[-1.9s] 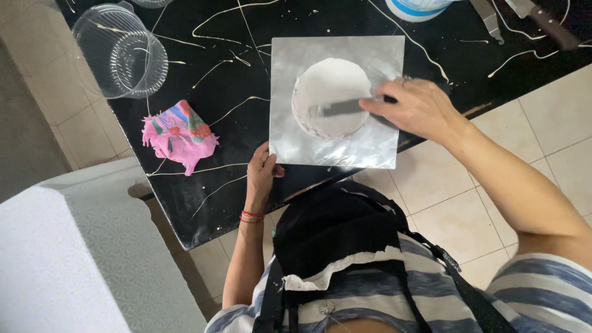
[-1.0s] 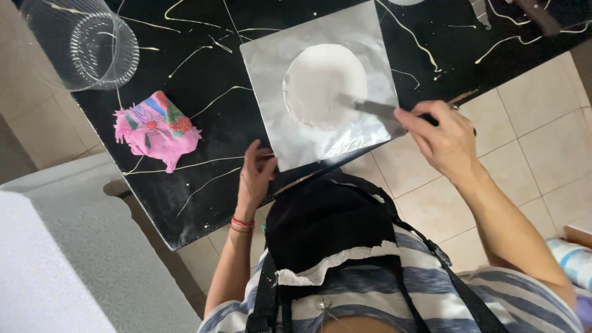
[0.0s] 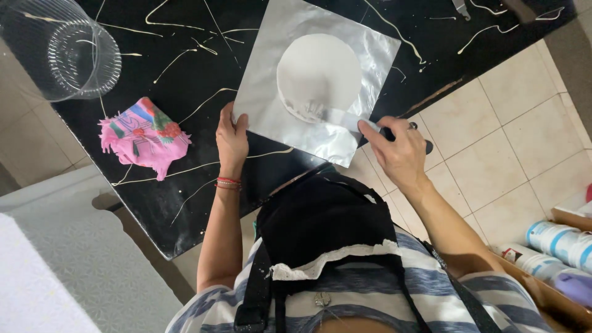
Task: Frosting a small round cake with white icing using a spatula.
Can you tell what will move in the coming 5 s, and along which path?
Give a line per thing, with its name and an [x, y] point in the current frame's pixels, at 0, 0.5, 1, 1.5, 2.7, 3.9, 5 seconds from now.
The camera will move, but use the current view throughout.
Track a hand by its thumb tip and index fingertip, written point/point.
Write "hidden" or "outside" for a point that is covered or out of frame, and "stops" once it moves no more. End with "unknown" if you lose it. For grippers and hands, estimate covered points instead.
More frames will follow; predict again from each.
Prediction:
metal icing spatula with black handle: [368, 126] [371, 89] [383, 88] [385, 117] [384, 108] [351, 99] [328, 119]
left hand: [244, 116]/[233, 102] [248, 131]/[242, 117] [259, 144]/[255, 130] [261, 148]/[257, 134] [235, 103]/[212, 88] [261, 144]/[248, 131] [255, 146]/[247, 142]
right hand: [374, 138]/[363, 123] [385, 103]/[377, 90] [393, 109]/[387, 98] [386, 128]/[379, 117] [388, 120]/[382, 112] [365, 120]/[355, 105] [342, 132]/[330, 116]

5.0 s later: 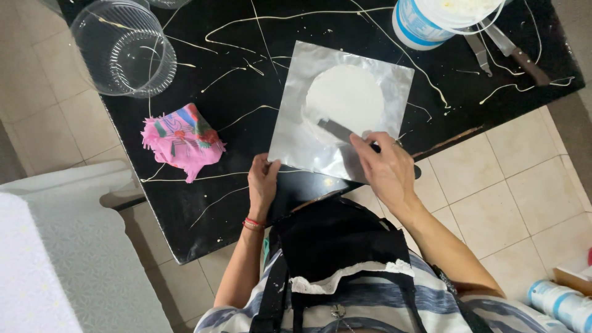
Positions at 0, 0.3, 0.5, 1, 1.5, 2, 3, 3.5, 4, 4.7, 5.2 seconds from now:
round white cake on square silver board: [342, 108] [340, 111] [342, 116] [344, 118] [347, 119] [346, 121] [346, 121] [346, 121] [345, 112] [333, 121] [333, 121]
metal icing spatula with black handle: [353, 138] [385, 94] [373, 100] [396, 99] [363, 150] [404, 121] [381, 154] hidden hidden [397, 175] [396, 134]
left hand: [278, 161]/[271, 157] [284, 171]/[278, 169] [286, 173]/[280, 171] [283, 174]/[276, 171] [288, 179]/[273, 166] [310, 175]/[264, 164] [303, 179]/[286, 155] [293, 145]/[274, 117] [247, 140]/[252, 141] [187, 131]/[229, 99] [206, 162]/[225, 139]
right hand: [364, 152]/[355, 135] [394, 115]/[388, 102] [387, 116]/[380, 101] [407, 121]/[398, 111] [383, 158]/[369, 146] [421, 147]/[413, 135] [402, 166]/[394, 156] [498, 132]/[491, 135] [458, 100]/[449, 109] [401, 188]/[394, 185] [401, 149]/[398, 140]

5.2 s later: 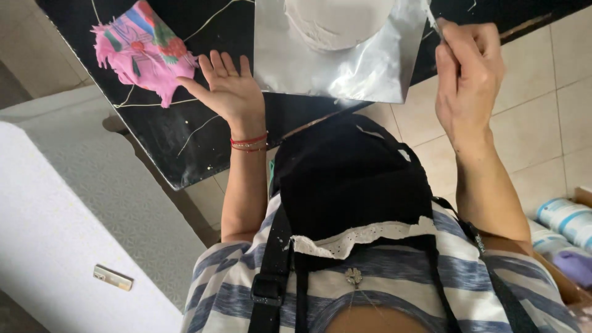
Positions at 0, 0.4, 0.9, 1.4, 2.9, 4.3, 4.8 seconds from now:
round white cake on square silver board: [339, 20] [328, 14] outside outside outside outside outside
metal icing spatula with black handle: [437, 28] outside outside [420, 15] [444, 64] outside [424, 8]
left hand: [183, 88]/[205, 55] [211, 83]/[200, 70] [224, 62]/[219, 45] [171, 65]/[162, 39] [188, 54]/[190, 35] [285, 69]/[264, 40] outside
right hand: [442, 52]/[439, 38] [432, 0]/outside [394, 4]/outside [442, 36]/[429, 21] [451, 76]/[445, 56] [434, 13]/outside [430, 34]/[431, 10]

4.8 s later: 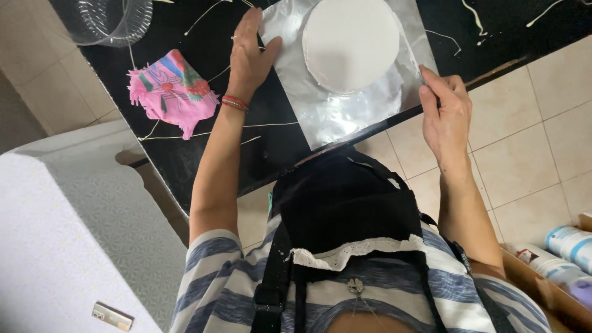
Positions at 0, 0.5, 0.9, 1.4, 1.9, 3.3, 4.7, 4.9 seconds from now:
round white cake on square silver board: [348, 51] [355, 49] [352, 54] [352, 54] [353, 55] [354, 48] [364, 49] [364, 48]
metal icing spatula with black handle: [417, 67] [417, 68] [412, 70] [413, 72] [410, 81] [419, 84] [435, 73] [424, 42]
left hand: [276, 42]/[256, 11] [272, 79]/[252, 49] [277, 123]/[271, 114] [270, 46]/[255, 18] [270, 61]/[259, 42] [303, 132]/[299, 128] [271, 93]/[268, 80] [271, 99]/[268, 85]
right hand: [424, 88]/[423, 69] [420, 91]/[420, 73] [416, 94]/[418, 74] [418, 97]/[418, 77] [414, 101]/[416, 82] [419, 105]/[421, 86] [441, 102]/[442, 86] [441, 72]/[435, 53]

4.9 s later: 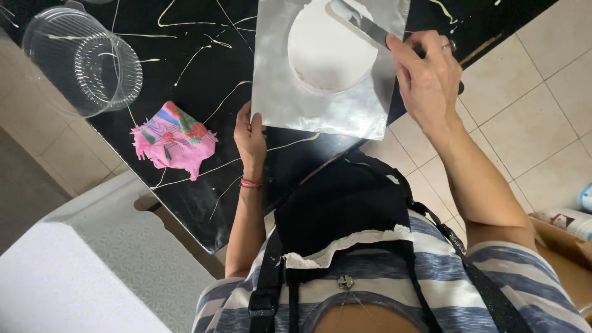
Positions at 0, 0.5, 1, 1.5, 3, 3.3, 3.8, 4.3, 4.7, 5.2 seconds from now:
metal icing spatula with black handle: [381, 36] [349, 75] [357, 23] [390, 33] [406, 50] [378, 82] [392, 56] [380, 66] [349, 73] [364, 38]
left hand: [257, 115]/[252, 103] [254, 117]/[254, 108] [255, 116]/[262, 113] [257, 115]/[265, 113] [288, 141]/[288, 137] [282, 135]/[278, 129] [250, 106]/[250, 101] [286, 137]/[287, 142] [300, 147]/[294, 157] [294, 145]/[293, 154]
right hand: [404, 60]/[393, 44] [375, 82]/[354, 74] [378, 34]/[368, 28] [417, 54]/[400, 45] [427, 78]/[412, 60] [393, 104]/[380, 85] [408, 82]/[397, 65] [396, 94]/[384, 73] [369, 94]/[355, 76] [384, 63]/[370, 44]

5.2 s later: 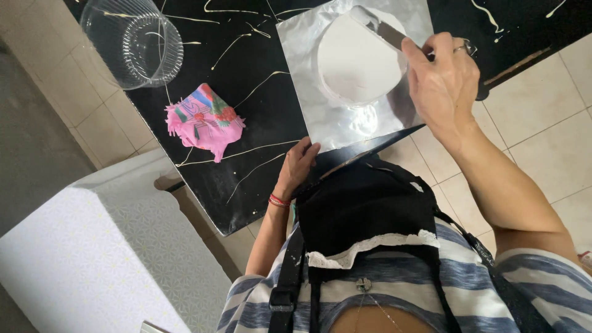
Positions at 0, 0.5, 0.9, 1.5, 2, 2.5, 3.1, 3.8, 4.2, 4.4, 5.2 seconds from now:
round white cake on square silver board: [360, 63] [354, 64] [350, 63] [360, 58] [362, 55] [359, 52] [349, 47] [356, 46] [359, 31] [361, 34] [338, 26]
metal icing spatula with black handle: [401, 41] [394, 77] [370, 100] [458, 128] [457, 131] [455, 135] [494, 121] outside outside outside hidden
left hand: [318, 144]/[315, 153] [304, 141]/[303, 145] [306, 143]/[305, 146] [316, 125]/[313, 112] [287, 110]/[282, 100] [322, 120]/[325, 118] [303, 105]/[302, 93] [300, 98]/[306, 94] [324, 121]/[326, 112] [323, 121]/[327, 111] [311, 117]/[307, 97]
right hand: [419, 67]/[407, 46] [417, 94]/[400, 80] [391, 115]/[374, 101] [465, 138]/[450, 125] [459, 147]/[447, 133] [457, 150]/[445, 138] [492, 141]/[481, 130] outside outside outside outside

